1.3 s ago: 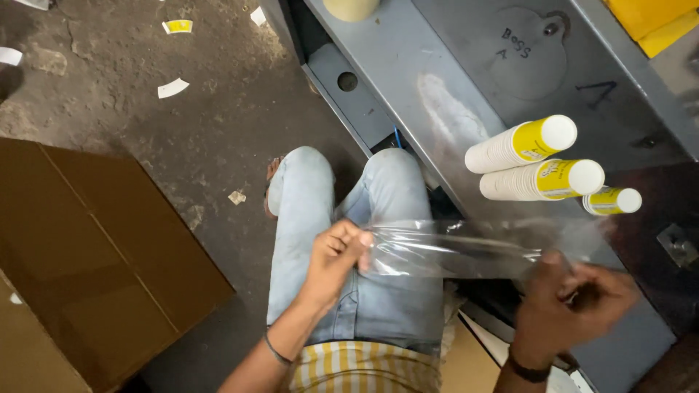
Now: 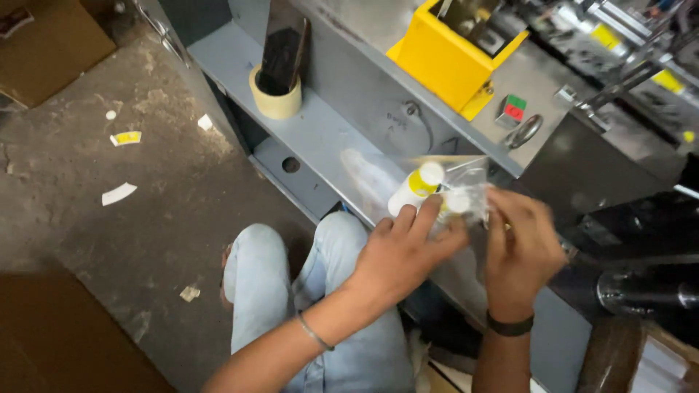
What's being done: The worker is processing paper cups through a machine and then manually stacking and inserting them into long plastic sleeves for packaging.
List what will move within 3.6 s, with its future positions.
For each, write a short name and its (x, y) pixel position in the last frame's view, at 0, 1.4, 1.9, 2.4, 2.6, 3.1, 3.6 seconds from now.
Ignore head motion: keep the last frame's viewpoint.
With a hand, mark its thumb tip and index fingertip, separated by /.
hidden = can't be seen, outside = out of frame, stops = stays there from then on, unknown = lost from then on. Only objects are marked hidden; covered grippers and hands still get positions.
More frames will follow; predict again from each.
short stack of yellow and white paper cups: (507, 223) (507, 223) (507, 223) (507, 223) (507, 223) (495, 226) (430, 238)
small bunch of nested paper cups: hidden outside outside (613, 243) (505, 235) (510, 220) (441, 234)
right hand: (480, 219)/(486, 213) (672, 339)/(685, 320) outside (680, 266)/outside (491, 252)/(522, 228) (484, 233)/(514, 224) (435, 245)/(476, 211)

